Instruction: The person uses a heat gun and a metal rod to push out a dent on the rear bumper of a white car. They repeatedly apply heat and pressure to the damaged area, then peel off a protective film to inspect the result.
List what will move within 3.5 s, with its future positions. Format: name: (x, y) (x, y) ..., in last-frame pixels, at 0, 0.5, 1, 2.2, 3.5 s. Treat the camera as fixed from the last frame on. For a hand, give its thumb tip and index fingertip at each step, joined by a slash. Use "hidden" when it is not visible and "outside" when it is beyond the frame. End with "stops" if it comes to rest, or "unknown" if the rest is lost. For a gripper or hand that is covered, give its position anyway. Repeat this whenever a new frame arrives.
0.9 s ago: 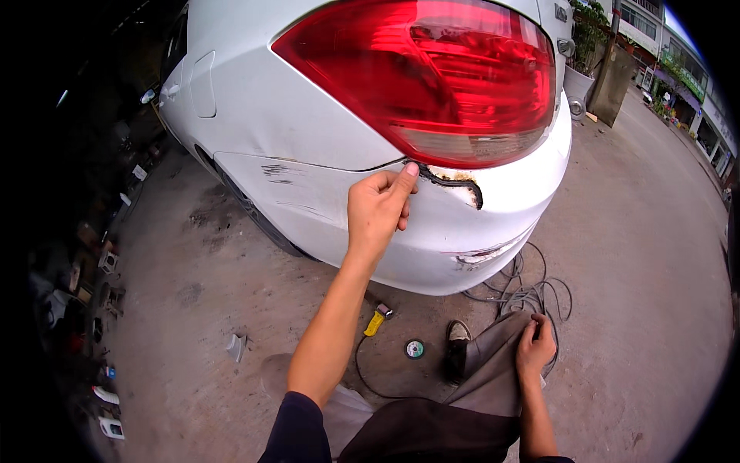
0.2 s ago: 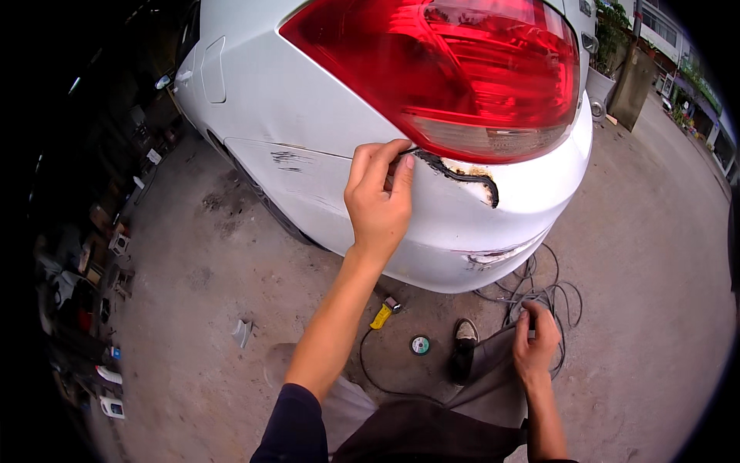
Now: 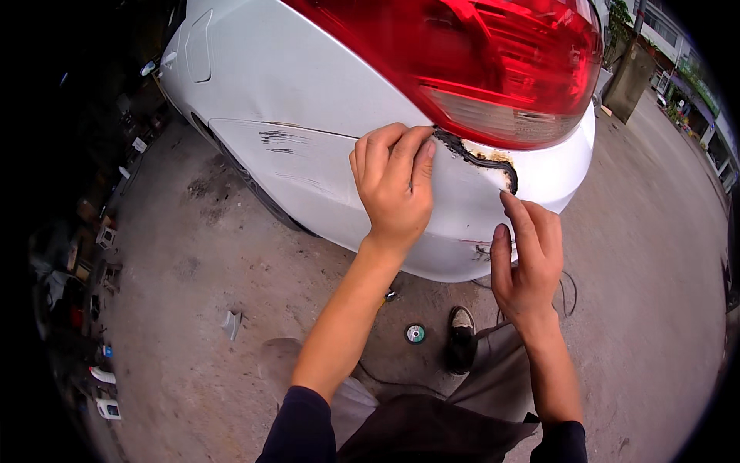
left hand: (431, 143)/(426, 129) (423, 153)/(434, 128) (424, 158)/(441, 129) (451, 134)/(422, 127) (485, 199)/(461, 144)
right hand: (508, 231)/(512, 200) (495, 177)/(480, 145) (488, 176)/(469, 142) (482, 179)/(472, 142) (550, 298)/(552, 306)

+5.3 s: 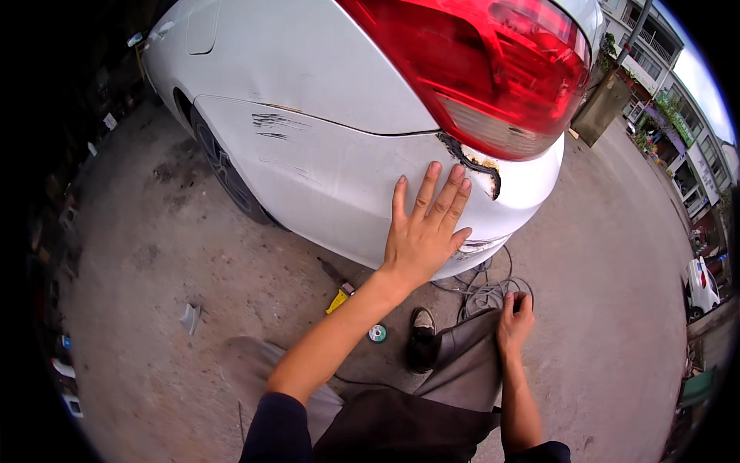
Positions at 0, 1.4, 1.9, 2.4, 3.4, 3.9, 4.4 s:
small wooden stool: hidden hidden hidden (364, 405) (334, 411) hidden hidden
left hand: (462, 231)/(470, 182) (287, 430)/(282, 421) (231, 411)/(233, 410) (242, 381)/(238, 380) outside (298, 430)/(298, 430) (294, 422)/(292, 423)
right hand: (511, 292)/(512, 300) (377, 368)/(378, 365) (361, 386)/(356, 384) (345, 363)/(344, 365) (295, 419)/(299, 418) (291, 393)/(293, 395) (277, 389)/(279, 390)

